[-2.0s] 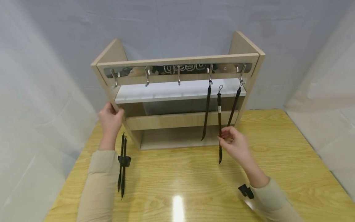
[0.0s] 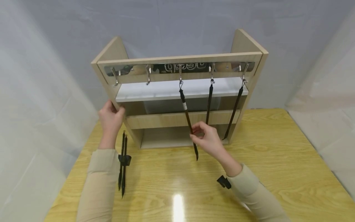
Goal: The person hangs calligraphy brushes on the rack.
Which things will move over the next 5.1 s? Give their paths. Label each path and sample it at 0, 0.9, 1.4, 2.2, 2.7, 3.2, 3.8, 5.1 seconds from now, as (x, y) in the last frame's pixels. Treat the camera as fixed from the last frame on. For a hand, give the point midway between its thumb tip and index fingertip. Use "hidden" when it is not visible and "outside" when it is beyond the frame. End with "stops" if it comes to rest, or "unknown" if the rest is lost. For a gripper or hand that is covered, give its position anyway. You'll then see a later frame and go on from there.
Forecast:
brown calligraphy brush with white label: (189, 124) (189, 124) (188, 123) (185, 119) (184, 117) stops
right hand: (186, 132) (185, 131) (184, 130) (181, 126) (179, 123) (179, 123) (178, 123) (195, 123)

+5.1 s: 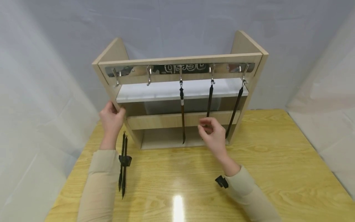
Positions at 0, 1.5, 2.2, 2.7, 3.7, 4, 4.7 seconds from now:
left hand: (119, 105) (119, 106) (119, 105) (117, 111) (114, 145) (117, 152) (118, 159)
right hand: (195, 123) (240, 98) stops

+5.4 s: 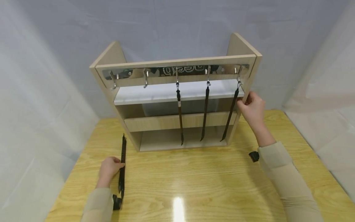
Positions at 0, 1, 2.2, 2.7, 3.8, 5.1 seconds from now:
dark calligraphy brush with inscription: (122, 164) (117, 161) (110, 135) (121, 133) (147, 126) (148, 124)
left hand: (119, 162) (115, 160) (112, 142) (123, 141) (146, 137) (147, 134)

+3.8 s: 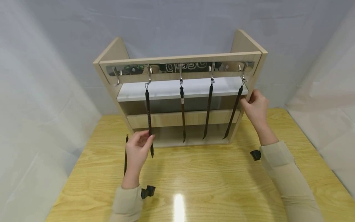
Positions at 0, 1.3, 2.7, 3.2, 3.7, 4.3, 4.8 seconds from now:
dark calligraphy brush with inscription: (150, 123) (151, 121) (156, 114) stops
left hand: (149, 134) (150, 131) (155, 123) (155, 122) (156, 124) (147, 134) (127, 145)

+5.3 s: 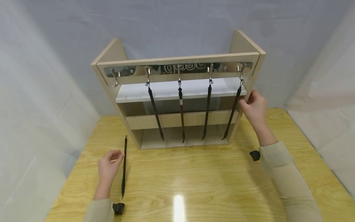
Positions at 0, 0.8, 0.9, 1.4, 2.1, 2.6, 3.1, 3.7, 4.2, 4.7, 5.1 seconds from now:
dark calligraphy brush: (124, 167) (124, 167) (124, 167) (127, 167) (126, 168) (125, 165) (118, 156) (114, 143) (112, 134) (116, 131) (123, 127)
left hand: (120, 152) (121, 155) (122, 156) (123, 159) (124, 160) (122, 158) (115, 151) (112, 142) (112, 135) (116, 133) (123, 132)

